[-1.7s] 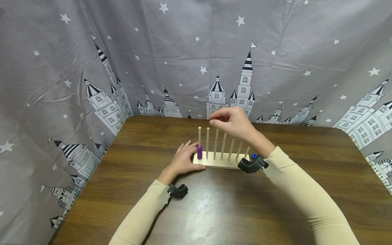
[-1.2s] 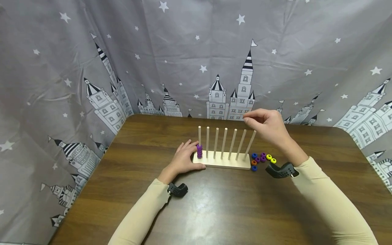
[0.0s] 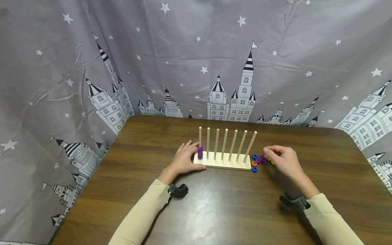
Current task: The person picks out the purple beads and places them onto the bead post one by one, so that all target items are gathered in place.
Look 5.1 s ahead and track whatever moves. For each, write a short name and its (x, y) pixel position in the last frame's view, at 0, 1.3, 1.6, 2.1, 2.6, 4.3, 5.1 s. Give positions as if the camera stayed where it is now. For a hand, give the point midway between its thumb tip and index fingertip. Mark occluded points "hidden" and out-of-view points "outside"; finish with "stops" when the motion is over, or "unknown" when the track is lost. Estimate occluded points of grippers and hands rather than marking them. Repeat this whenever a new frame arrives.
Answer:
purple bead: (264, 161) (263, 160) (263, 161) (263, 162) (263, 163) (266, 157) (265, 130)
right hand: (257, 149) (256, 159) (255, 160) (254, 162) (255, 162) (257, 157) (256, 130)

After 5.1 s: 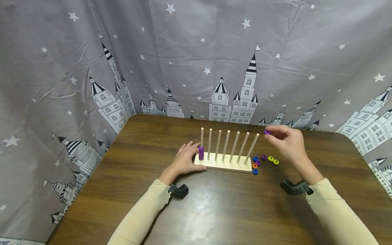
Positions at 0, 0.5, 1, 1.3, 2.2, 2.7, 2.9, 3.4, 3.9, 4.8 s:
purple bead: (268, 133) (259, 124) (238, 120) (222, 120) (203, 124) (201, 127) (201, 127) (202, 130) (202, 130) (202, 145)
right hand: (258, 133) (250, 124) (229, 120) (214, 120) (195, 124) (194, 127) (193, 128) (194, 130) (194, 131) (195, 127)

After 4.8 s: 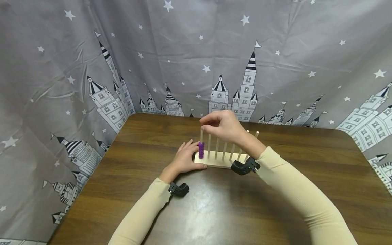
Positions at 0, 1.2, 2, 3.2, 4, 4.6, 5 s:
right hand: (195, 125) (252, 131) (256, 150) (254, 155) stops

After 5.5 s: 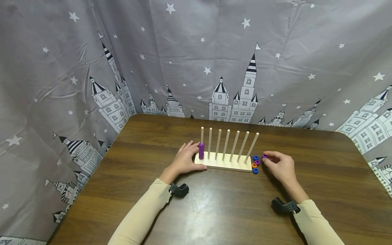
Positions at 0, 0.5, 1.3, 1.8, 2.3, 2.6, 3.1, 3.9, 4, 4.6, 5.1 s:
purple bead: (265, 157) (269, 149) (270, 132) (261, 122) (242, 116) (229, 117) (216, 120) (204, 124) (204, 124) (202, 127) (201, 131)
right hand: (256, 156) (260, 148) (260, 132) (251, 123) (233, 117) (220, 118) (207, 121) (196, 124) (195, 125) (194, 129) (195, 130)

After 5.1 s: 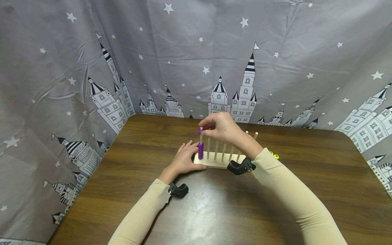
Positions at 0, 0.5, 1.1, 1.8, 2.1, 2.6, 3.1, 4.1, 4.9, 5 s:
purple bead: (200, 131) (201, 143) stops
right hand: (194, 130) (194, 128) (223, 116) (253, 135) (253, 147) (251, 156) (250, 161) (249, 163) (251, 160) (251, 160)

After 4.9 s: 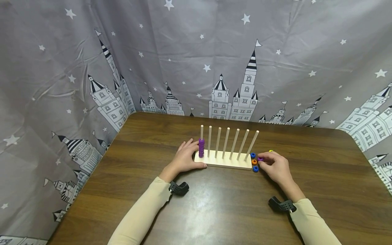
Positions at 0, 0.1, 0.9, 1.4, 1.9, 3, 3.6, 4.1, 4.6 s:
purple bead: (260, 159) (260, 159) (261, 154) (265, 139) (260, 120) (216, 119) (206, 122) (203, 122) (202, 126)
right hand: (251, 159) (251, 159) (251, 153) (255, 139) (249, 121) (206, 120) (196, 123) (193, 123) (192, 126)

